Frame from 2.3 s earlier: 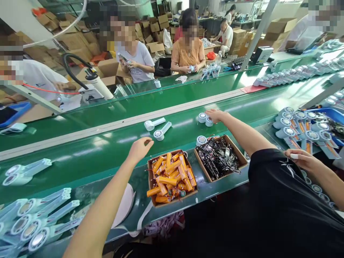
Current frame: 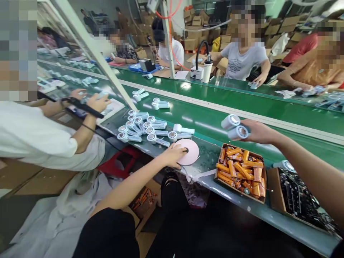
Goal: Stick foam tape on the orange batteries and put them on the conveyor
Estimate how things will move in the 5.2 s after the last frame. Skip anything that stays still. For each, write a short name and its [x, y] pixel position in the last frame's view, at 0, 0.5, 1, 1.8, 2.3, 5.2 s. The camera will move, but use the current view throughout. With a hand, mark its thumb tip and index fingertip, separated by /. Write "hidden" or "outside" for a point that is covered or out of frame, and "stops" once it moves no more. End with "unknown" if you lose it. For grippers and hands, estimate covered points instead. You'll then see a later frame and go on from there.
white foam tape roll: [186, 151] [184, 187] [206, 170] [241, 157] [250, 163] [249, 158]
pair of light blue fan housings: [235, 127] [181, 153] [182, 145] stops
light blue fan housing: [285, 166] hidden hidden hidden [288, 145] [203, 216]
orange battery: hidden hidden hidden hidden [293, 156] [227, 213]
left hand: [180, 165]/[188, 153] [179, 214]/[185, 191] [203, 200]/[206, 173] [241, 181]/[252, 162] [253, 187]/[253, 179] [205, 191]/[203, 201]
right hand: [238, 138]/[235, 128] [186, 158]/[182, 153] [210, 140]/[208, 137] [285, 158]/[289, 154] [292, 132]/[295, 137] [253, 229]/[242, 229]

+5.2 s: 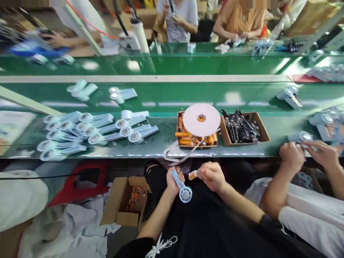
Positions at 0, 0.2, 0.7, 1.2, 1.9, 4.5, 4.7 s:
light blue fan housing: [182, 186] [187, 188] [192, 183] [219, 205] [225, 205] [172, 177] [151, 159]
orange battery: [194, 174] [206, 177] [226, 214] [245, 249] hidden hidden hidden
left hand: [177, 165]/[178, 175] [181, 163]/[185, 172] [199, 187]/[199, 181] [225, 210]/[221, 210] [232, 211]/[227, 210] [170, 184]/[170, 178] [150, 163]/[152, 152]
right hand: [208, 177]/[204, 181] [219, 159]/[215, 162] [212, 173]/[207, 176] outside outside [211, 178]/[210, 177] [207, 178]/[209, 175]

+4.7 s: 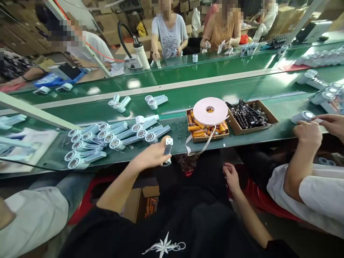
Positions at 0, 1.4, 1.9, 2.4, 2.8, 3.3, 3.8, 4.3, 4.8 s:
white foam tape roll: [210, 111] [169, 129] [174, 125] [183, 128] [182, 121] [202, 122] stops
light blue fan housing: [168, 150] [158, 139] stops
orange battery: hidden [209, 119] [208, 121] [211, 124] [208, 121] [262, 88] [210, 85] [185, 95] [187, 100]
light blue fan housing: [157, 102] [157, 102] [157, 102] [157, 102] [157, 102] [157, 102] [178, 96] [179, 100] [182, 101]
left hand: [168, 154]/[168, 144] [182, 144]/[165, 124] [183, 141]/[174, 122] [183, 141]/[186, 129] [181, 138]/[187, 124] [202, 143]/[205, 126] [175, 103]/[178, 101] [173, 106]/[178, 105] [180, 97]/[180, 99]
right hand: [222, 166]/[223, 165] [210, 120]/[209, 120] [210, 121]/[208, 114] [213, 124]/[208, 118] [205, 127]/[204, 118] [263, 87]/[274, 77] [208, 84]/[209, 76] [184, 96]/[182, 92] [187, 101]/[184, 100]

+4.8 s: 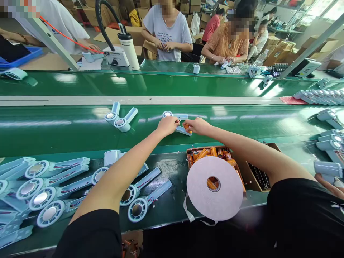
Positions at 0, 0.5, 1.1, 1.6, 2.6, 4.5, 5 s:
white foam tape roll: [214, 187] [214, 187] [175, 167] [177, 180] [185, 191] [217, 185] [217, 185]
orange battery: [188, 127] [190, 132] [216, 127] stops
orange battery: hidden hidden hidden hidden hidden [258, 81] [227, 100]
light blue fan housing: [181, 130] [184, 129] [217, 124] stops
left hand: [178, 123]/[178, 124] [191, 140]/[190, 134] [179, 200]/[180, 189] [173, 207]/[184, 199] [177, 215]/[197, 208] unknown
right hand: [188, 129]/[184, 126] [200, 126]/[194, 118] outside [241, 183]/[233, 164] [285, 245]/[270, 211] [218, 108]/[217, 102] [212, 117]/[210, 118]

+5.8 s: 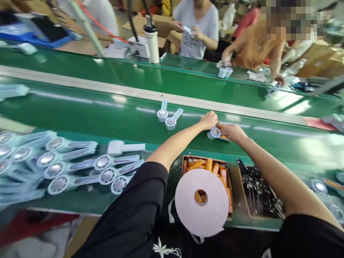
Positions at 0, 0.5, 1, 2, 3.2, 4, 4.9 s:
white foam tape roll: [202, 201] [202, 201] [202, 201] [173, 190] [187, 201] [200, 184] [200, 184]
orange battery: [220, 141] [241, 167] [292, 229] stops
orange battery: hidden hidden hidden [250, 219] hidden [226, 136] [218, 145]
light blue fan housing: [213, 129] [222, 125] [246, 167] stops
light blue fan housing: [173, 120] [173, 120] [173, 120] [173, 120] [173, 120] [202, 134] [213, 139]
left hand: [219, 120]/[219, 122] [224, 126]/[225, 122] [184, 225]/[210, 212] [167, 215]/[174, 207] [185, 247]/[190, 208] [197, 138]/[199, 138] [205, 171]/[213, 164]
right hand: [222, 132]/[218, 128] [223, 131]/[222, 132] [233, 129]/[230, 128] [249, 230]/[253, 205] [304, 226]/[284, 202] [222, 140]/[225, 131] [218, 150]/[214, 144]

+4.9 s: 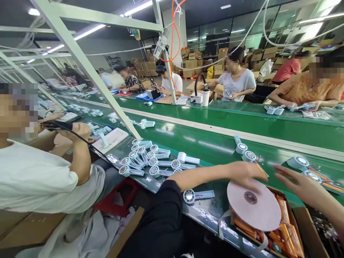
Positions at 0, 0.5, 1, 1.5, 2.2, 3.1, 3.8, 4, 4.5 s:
white foam tape roll: [253, 203] [244, 191] [214, 177] [223, 188] [220, 185] [233, 207] [246, 203] stops
orange battery: hidden hidden hidden [264, 193] [276, 210] outside outside outside [307, 172]
light blue fan housing: [240, 145] [240, 145] [240, 145] [240, 145] [240, 145] [240, 145] [272, 151] [269, 151] [254, 157]
left hand: [257, 185]/[265, 182] [235, 213]/[242, 195] [212, 197]/[213, 180] [215, 208]/[223, 191] [213, 199]/[222, 191] [230, 228]/[239, 209] [275, 149]/[264, 146] [272, 154]/[261, 150] [241, 164]/[243, 161]

